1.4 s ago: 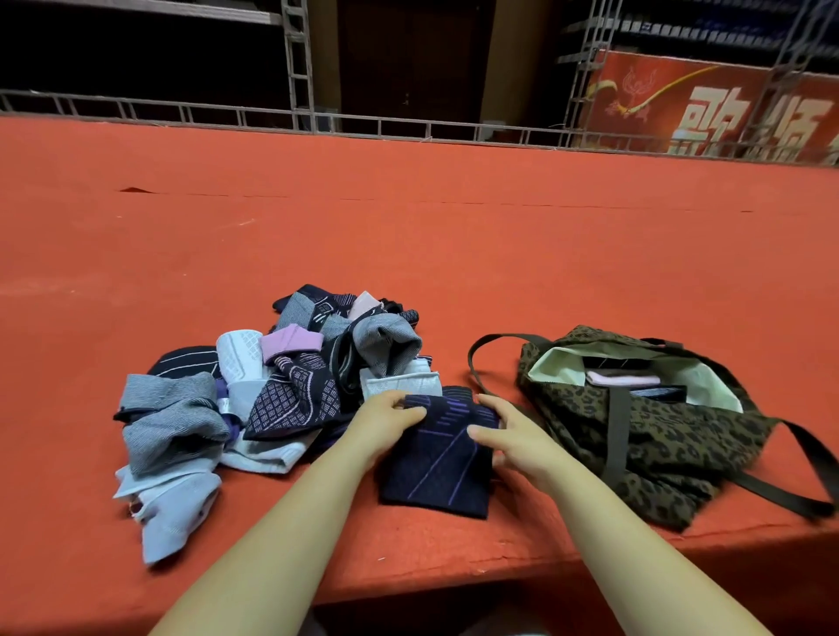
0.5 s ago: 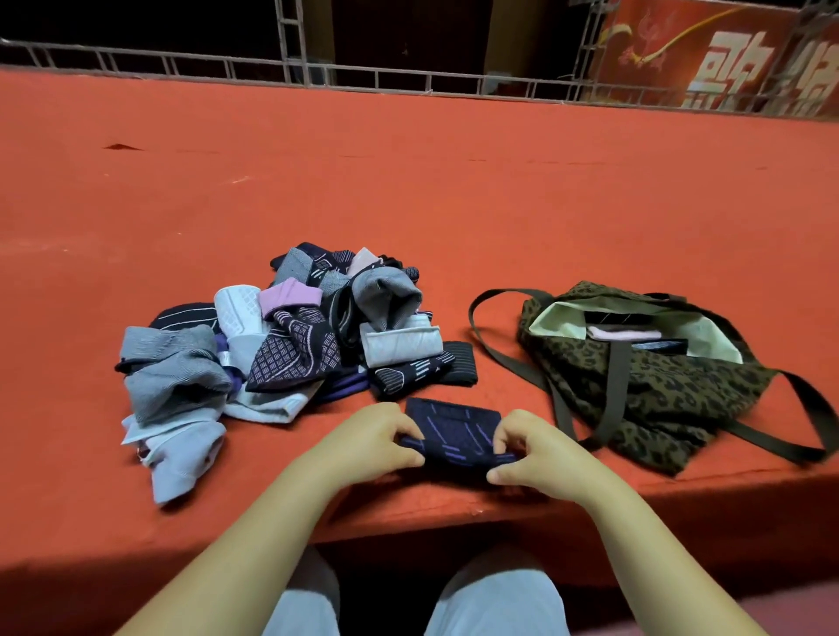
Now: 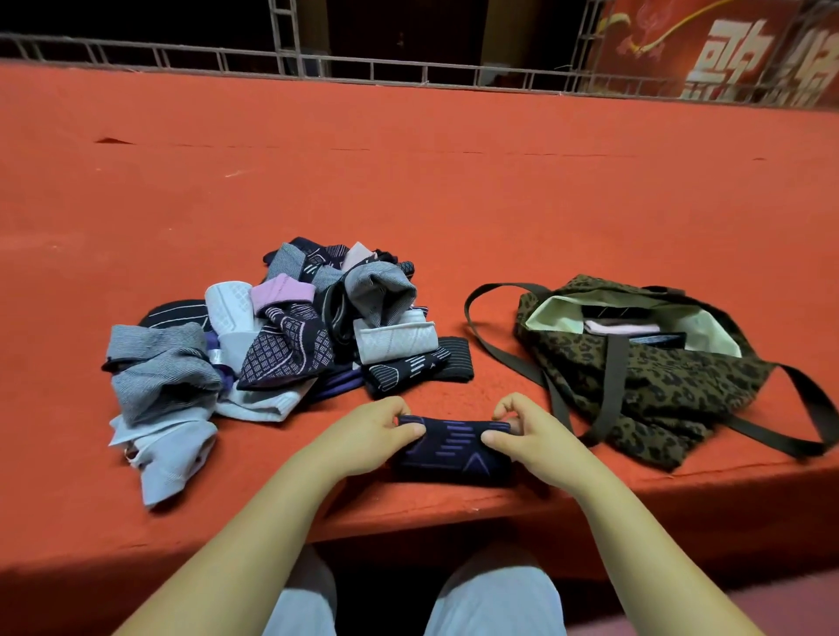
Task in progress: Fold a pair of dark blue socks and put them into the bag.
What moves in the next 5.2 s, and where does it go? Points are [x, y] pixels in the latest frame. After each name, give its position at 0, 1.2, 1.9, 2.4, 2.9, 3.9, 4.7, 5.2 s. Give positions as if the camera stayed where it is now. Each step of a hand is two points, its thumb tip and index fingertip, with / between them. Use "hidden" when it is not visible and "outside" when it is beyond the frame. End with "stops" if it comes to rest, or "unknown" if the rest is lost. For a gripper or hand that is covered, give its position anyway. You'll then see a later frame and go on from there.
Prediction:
dark blue socks with purple stripes: [454, 449] [728, 332] [736, 293] [729, 306] [651, 297] [675, 299] stops
black socks with white lines: [655, 340] [655, 340] [655, 340] [655, 340] [655, 340] [651, 342] [686, 308] [678, 297]
leopard print tote bag: [640, 367] [640, 367] [653, 359] [637, 373] [651, 354] [644, 365] [665, 357] [665, 357]
left hand: [421, 426]/[407, 433] [641, 327]/[636, 314] [641, 322]/[636, 351] [624, 329]/[596, 344] [632, 247]/[639, 245] [635, 308]/[613, 334] [659, 308]/[647, 302] [654, 289]/[643, 277]
right hand: [482, 434]/[494, 424] [697, 351]/[701, 340] [735, 311]/[730, 308] [738, 326]/[731, 325] [645, 304]/[638, 313] [649, 345]/[654, 354] [691, 305]/[699, 299] [692, 286]/[697, 289]

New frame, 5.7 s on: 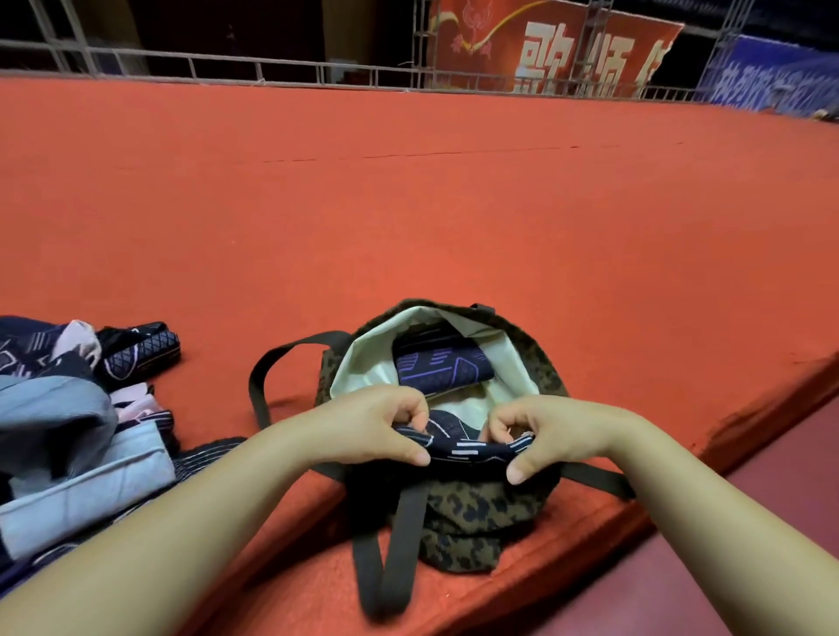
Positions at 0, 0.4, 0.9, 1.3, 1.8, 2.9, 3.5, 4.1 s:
black socks with white lines: [461, 443] [459, 394] [468, 364] [452, 359] [468, 360] [465, 405] [403, 453] [403, 453]
leopard print tote bag: [446, 439] [446, 439] [446, 439] [446, 439] [446, 439] [446, 439] [440, 443] [374, 485]
left hand: [430, 461]/[417, 436] [424, 382]/[408, 392] [425, 341]/[432, 345] [418, 368]/[412, 358] [436, 383]/[440, 322] [439, 396]/[422, 416] [454, 452]/[423, 471] [369, 541]/[345, 533]
right hand: [506, 481]/[514, 443] [492, 384]/[518, 387] [521, 329]/[504, 361] [476, 386]/[472, 328] [488, 389]/[491, 327] [481, 387]/[497, 406] [450, 455]/[466, 475] [398, 574]/[408, 530]

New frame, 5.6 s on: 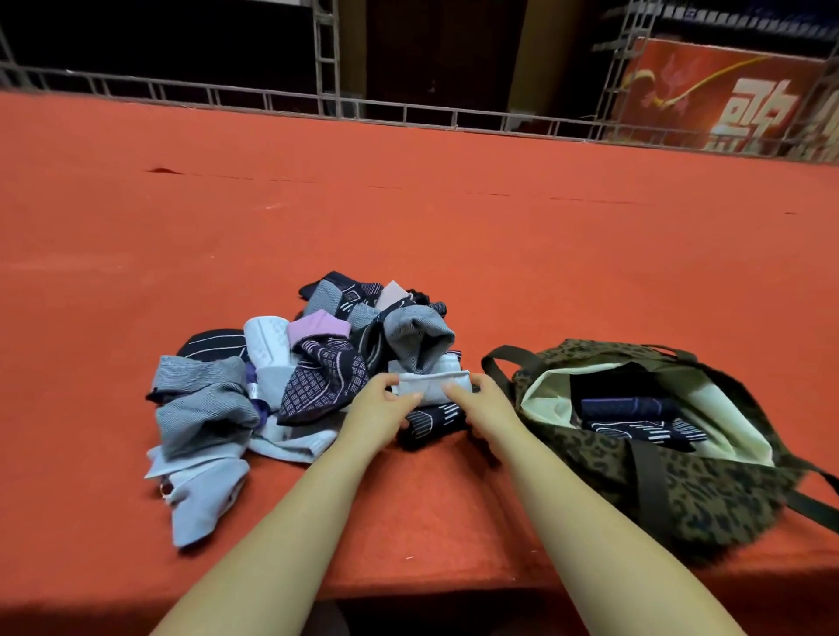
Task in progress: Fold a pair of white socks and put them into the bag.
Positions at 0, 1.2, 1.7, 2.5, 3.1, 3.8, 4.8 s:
white socks: [431, 388] [441, 536] [440, 531] [424, 519] [426, 520] [623, 438] [612, 337]
leopard print tote bag: [655, 449] [655, 449] [655, 449] [655, 449] [655, 449] [655, 449] [643, 413]
left hand: [420, 395]/[410, 385] [405, 495]/[398, 507] [428, 484]/[420, 481] [410, 523]/[398, 510] [403, 510]/[394, 500] [594, 403]/[603, 402] [623, 285]/[611, 309]
right hand: [443, 387]/[455, 379] [467, 496]/[474, 515] [455, 504]/[455, 487] [446, 532]/[457, 531] [440, 495]/[461, 500] [650, 423]/[649, 405] [626, 325]/[632, 342]

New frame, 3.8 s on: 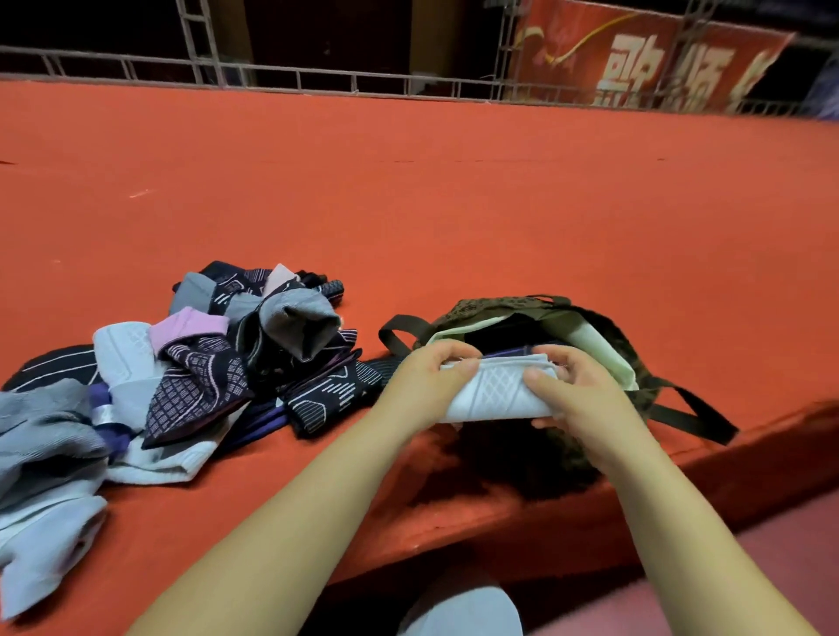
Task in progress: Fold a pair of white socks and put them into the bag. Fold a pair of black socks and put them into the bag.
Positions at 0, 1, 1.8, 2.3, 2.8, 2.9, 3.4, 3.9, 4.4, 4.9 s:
white socks: [499, 389] [503, 291] [482, 310] [475, 308] [468, 306] stops
black patterned socks with gray lining: [295, 323] [295, 323] [295, 323] [295, 323] [295, 323] [295, 323] [295, 323] [299, 328] [292, 386] [287, 438]
leopard print tote bag: [531, 393] [533, 360] [519, 355] [510, 340] [510, 346] [517, 346] [519, 358] stops
left hand: [475, 359]/[483, 357] [504, 239]/[501, 264] [482, 277]/[475, 271] [471, 262]/[472, 251] [460, 307]/[456, 319] [452, 311]/[454, 311] [303, 406]/[316, 405] [229, 390]/[235, 397] [244, 381]/[260, 376] [251, 396]/[298, 398]
right hand: [525, 370]/[524, 353] [515, 278]/[523, 294] [488, 307]/[480, 308] [466, 303]/[473, 322] [478, 296]/[477, 306] [479, 297]/[474, 297] [343, 329]/[343, 339] [272, 330]/[294, 310] [271, 371]/[271, 378] [275, 404]/[267, 410]

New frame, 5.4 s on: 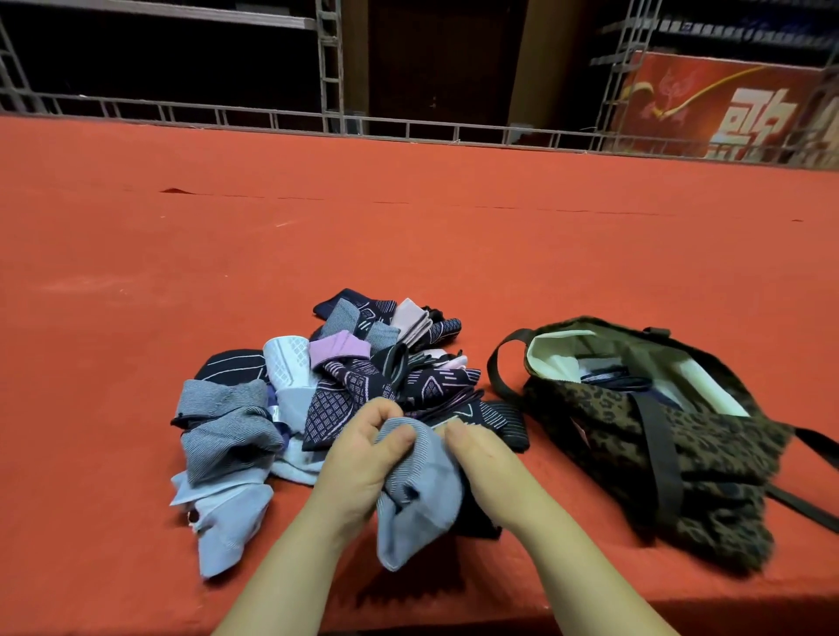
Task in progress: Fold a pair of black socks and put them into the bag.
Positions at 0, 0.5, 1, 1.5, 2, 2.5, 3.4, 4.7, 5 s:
black patterned socks with gray lining: [426, 490] [440, 495] [433, 519] [429, 495] [416, 531] [446, 536] [415, 497] [433, 542] [426, 541]
left hand: [416, 436]/[400, 434] [322, 408]/[314, 424] [418, 466]/[403, 453] [324, 415]/[357, 409] [370, 422]/[361, 445] [416, 487]/[407, 479] [393, 436]/[376, 426] [393, 457]/[380, 453] [375, 420]/[371, 435]
right hand: [430, 413]/[419, 464] [442, 432]/[445, 449] [418, 439]/[400, 462] [447, 441]/[443, 472] [402, 482]/[412, 491] [441, 470]/[441, 479] [448, 431]/[414, 426] [427, 452]/[454, 455] [430, 444]/[470, 441]

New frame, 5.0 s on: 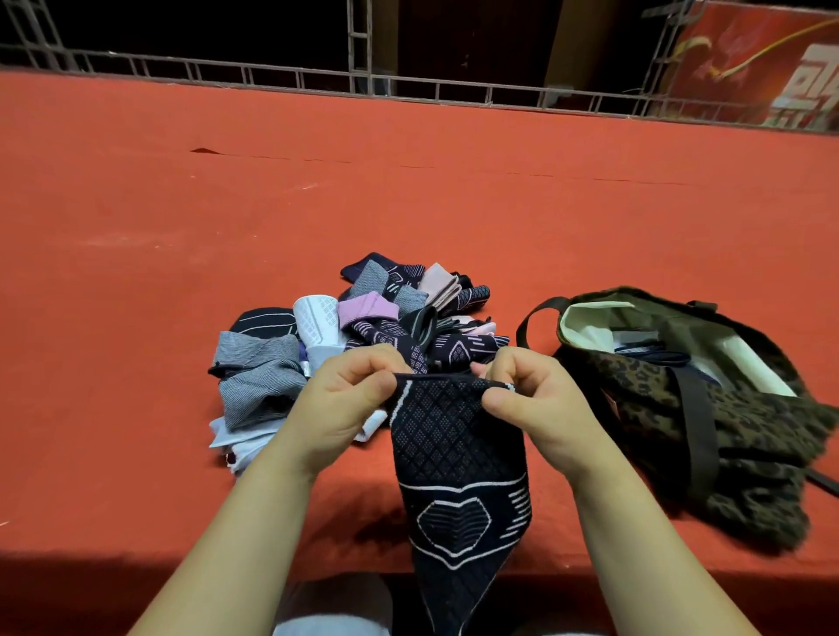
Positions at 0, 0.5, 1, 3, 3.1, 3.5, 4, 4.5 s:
black patterned socks with gray lining: [460, 493] [424, 434] [528, 394] [463, 516] [459, 509] [464, 509] [461, 506] [454, 506]
left hand: [413, 374]/[408, 390] [430, 328]/[384, 315] [476, 335]/[478, 286] unknown
right hand: [467, 401]/[507, 402] [459, 354]/[499, 342] [478, 286]/[516, 293] [485, 480]/[496, 472] [481, 467]/[490, 459] [478, 463]/[493, 467] [485, 551]/[493, 538] [479, 496]/[509, 492]

